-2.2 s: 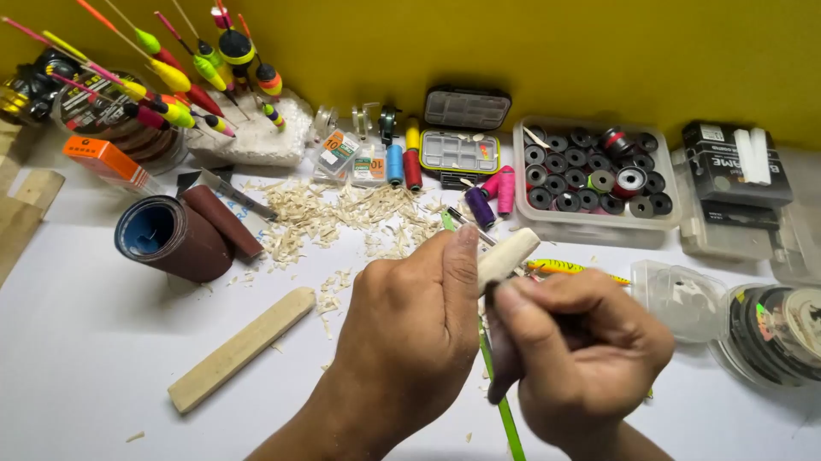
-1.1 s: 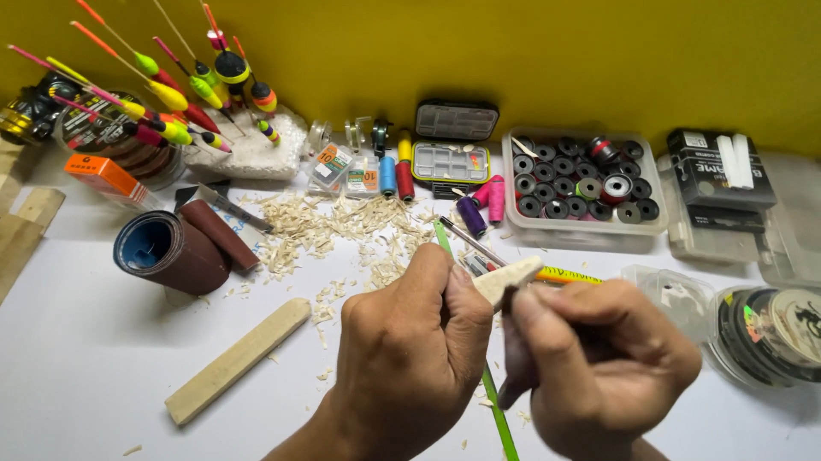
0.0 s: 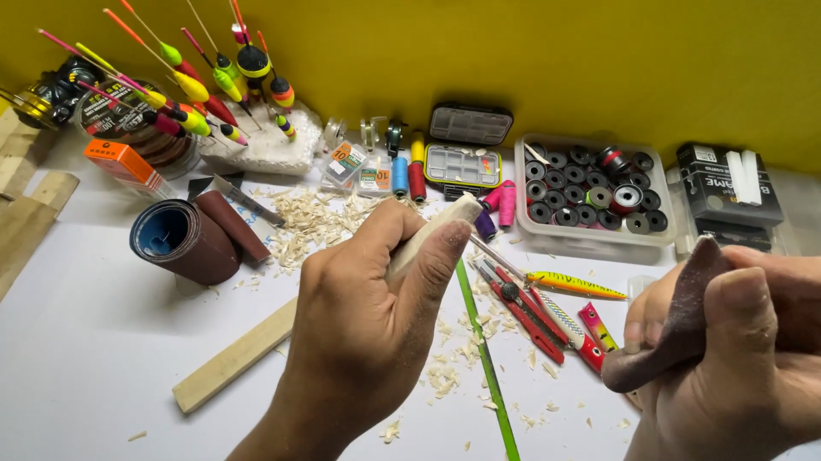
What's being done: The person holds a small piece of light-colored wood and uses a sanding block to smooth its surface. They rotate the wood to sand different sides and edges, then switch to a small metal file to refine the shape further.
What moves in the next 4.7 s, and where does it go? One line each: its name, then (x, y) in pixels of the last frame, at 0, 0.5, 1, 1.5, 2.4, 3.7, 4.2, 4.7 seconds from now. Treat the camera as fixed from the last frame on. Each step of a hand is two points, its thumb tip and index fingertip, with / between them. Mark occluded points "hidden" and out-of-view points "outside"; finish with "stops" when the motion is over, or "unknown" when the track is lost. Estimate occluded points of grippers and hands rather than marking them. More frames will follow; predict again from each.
small carved pale wood piece: (419, 243) (468, 287) (479, 269) (510, 282) (507, 283) (517, 288) (516, 289) (522, 292)
folded dark brown sandpaper piece: (673, 323) (625, 325) (558, 331) (555, 331) (542, 330) (536, 348) (543, 337) (550, 342)
left hand: (455, 233)/(415, 278) (513, 269)/(466, 316) (514, 269)/(478, 314) (498, 262)/(493, 317) (510, 313)/(500, 317) (523, 329)/(511, 321) (527, 324)/(516, 325) (537, 331)/(520, 326)
right hand: (739, 273)/(730, 266) (654, 275)/(664, 259) (563, 280)/(569, 267) (562, 272)/(564, 276) (555, 266)/(557, 279) (548, 285)/(557, 304) (551, 274)/(556, 290) (561, 278)/(566, 291)

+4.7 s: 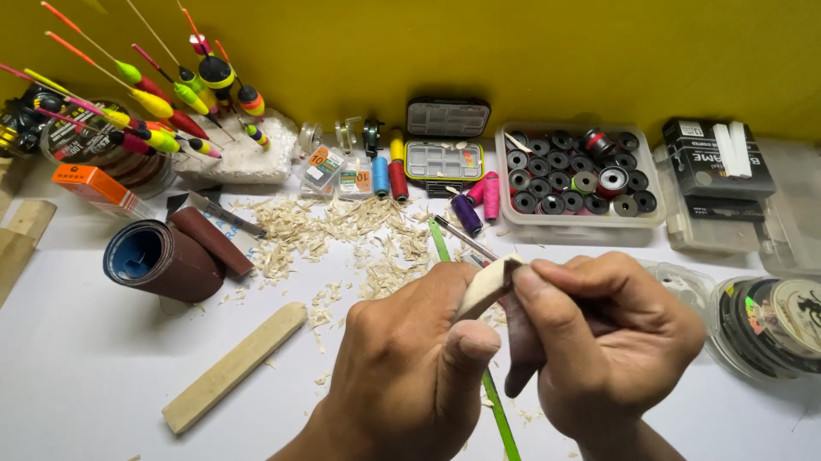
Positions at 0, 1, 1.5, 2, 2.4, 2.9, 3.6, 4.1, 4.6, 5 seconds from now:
small carved pale wood piece: (480, 293) (488, 290) (486, 291) (488, 294) (482, 300) (472, 291) (481, 293) (488, 279) (459, 325) (491, 282)
folded dark brown sandpaper piece: (521, 339) (489, 352) (481, 344) (474, 337) (518, 342) (514, 346) (482, 398) (576, 315) (528, 386) (548, 344)
left hand: (481, 339)/(488, 326) (474, 378)/(510, 285) (476, 378)/(508, 280) (477, 378)/(509, 302) (489, 383)/(500, 299) (464, 376)/(492, 286) (462, 366)/(510, 308) (459, 277)/(469, 325) (509, 344)/(481, 320) (421, 264)/(439, 275)
right hand: (528, 272)/(534, 285) (500, 310)/(512, 312) (488, 315)/(501, 317) (480, 322)/(494, 323) (527, 282)/(539, 301) (521, 284)/(531, 300) (463, 349)/(486, 325) (584, 242)/(598, 254) (517, 299)/(499, 327) (568, 247)/(558, 338)

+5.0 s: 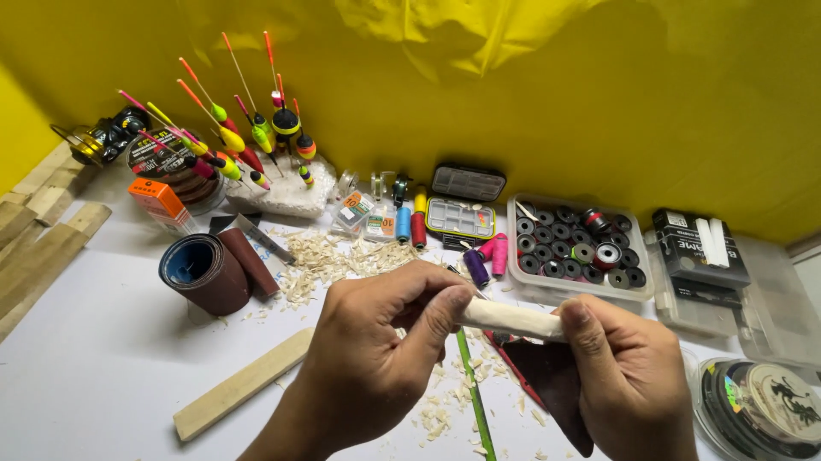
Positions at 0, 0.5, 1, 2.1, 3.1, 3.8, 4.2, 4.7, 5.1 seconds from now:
small carved pale wood piece: (511, 319) (503, 320) (492, 333) (503, 297) (492, 309) (493, 313) (515, 340) (515, 353) (504, 358)
folded dark brown sandpaper piece: (552, 382) (535, 380) hidden (552, 359) (518, 408) (560, 364) (557, 356) (546, 362) (541, 385)
left hand: (464, 294)/(473, 306) (480, 296)/(478, 309) (484, 304)/(447, 337) (482, 324)/(469, 275) (474, 313)/(480, 284) (489, 293)/(504, 286) (513, 320)/(525, 328) (514, 329)/(520, 343) (503, 327)/(516, 339)
right hand: (573, 300)/(559, 378) (546, 298)/(508, 356) (480, 334)/(494, 301) (544, 312)/(555, 285) (526, 340)/(526, 378) (588, 316)/(586, 310) (593, 307)/(584, 327) (578, 308)/(578, 347) (556, 328)/(567, 364)

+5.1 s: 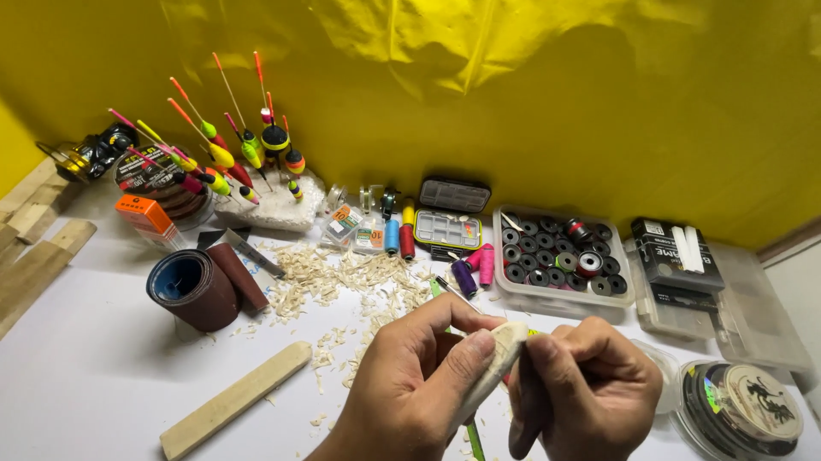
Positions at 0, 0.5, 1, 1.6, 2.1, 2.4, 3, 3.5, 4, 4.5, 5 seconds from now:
small carved pale wood piece: (491, 369) (496, 378) (498, 361) (478, 372) (478, 373) (468, 376) (469, 373) (456, 360) (452, 357) (453, 354) (456, 351)
folded dark brown sandpaper piece: (527, 394) (537, 392) (539, 368) (511, 370) (524, 364) (507, 370) (527, 340) (507, 325) (498, 352) (470, 374) (459, 385)
left hand: (490, 339)/(503, 350) (498, 347)/(514, 359) (500, 334)/(513, 335) (484, 328)/(498, 334) (482, 335)/(492, 348) (478, 333)/(485, 354) (479, 333)/(480, 360) (468, 314)/(466, 341) (463, 311)/(467, 339) (459, 313)/(458, 344) (459, 307)/(450, 342)
right hand: (540, 339)/(551, 373) (550, 327)/(564, 375) (528, 388)/(568, 364) (497, 380)/(510, 387) (505, 379)/(516, 348) (498, 393)/(501, 363) (516, 354)/(520, 331) (503, 341)/(508, 316) (475, 366)/(476, 346) (446, 381)/(455, 373) (452, 384)/(442, 378)

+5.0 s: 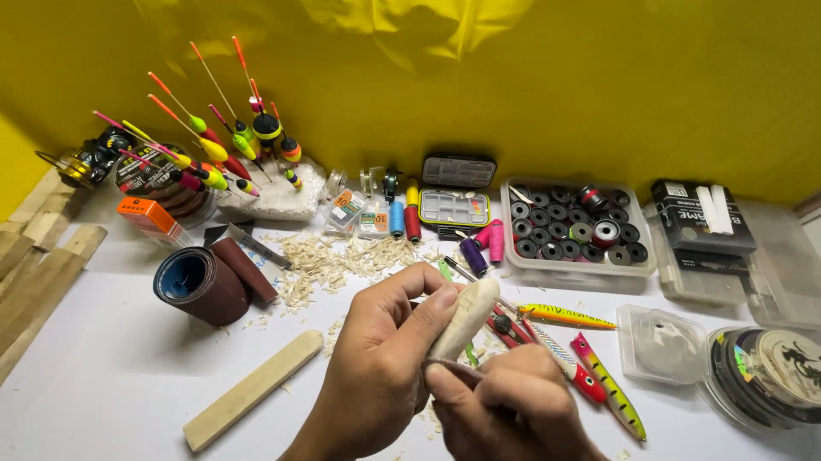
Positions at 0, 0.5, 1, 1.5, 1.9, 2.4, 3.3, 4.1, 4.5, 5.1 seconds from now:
small carved pale wood piece: (455, 336) (457, 333) (456, 336) (451, 340) (463, 348) (465, 335) (465, 361) (454, 345) (458, 352) (461, 352)
folded dark brown sandpaper piece: (459, 371) (463, 378) (481, 364) (487, 339) (459, 403) (471, 375) (523, 349) (508, 327) (505, 346) (525, 298)
left hand: (456, 290)/(449, 327) (454, 294)/(465, 295) (456, 289)/(475, 274) (453, 291)/(475, 275) (464, 304)/(488, 287) (464, 296)/(488, 276) (467, 322)/(497, 307) (456, 306)/(485, 288) (460, 309)/(490, 294) (464, 308)/(496, 300)
right hand: (454, 370)/(438, 366) (456, 378)/(438, 378) (464, 370)/(456, 358) (480, 360)/(472, 339) (435, 404)/(483, 422) (442, 377)/(457, 392) (496, 357)/(501, 344) (492, 348)/(490, 328) (482, 361)/(484, 344) (531, 307)/(527, 281)

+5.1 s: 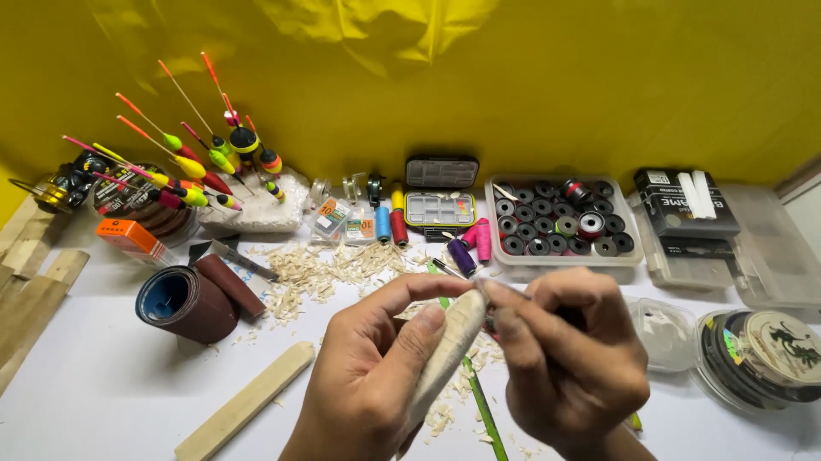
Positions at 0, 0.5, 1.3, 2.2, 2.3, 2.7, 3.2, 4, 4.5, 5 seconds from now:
folded dark brown sandpaper piece: (503, 297) (491, 298) (499, 336) (493, 341) (492, 318) (471, 350) (488, 324) (504, 313) (489, 325) (503, 311)
right hand: (509, 305)/(504, 279) (507, 309)/(497, 286) (484, 353)/(479, 334) (469, 352)/(466, 344) (479, 339)/(472, 319) (455, 361)/(457, 351) (481, 345)/(479, 326) (492, 330)/(492, 308) (486, 345)/(483, 323) (498, 329)/(496, 307)

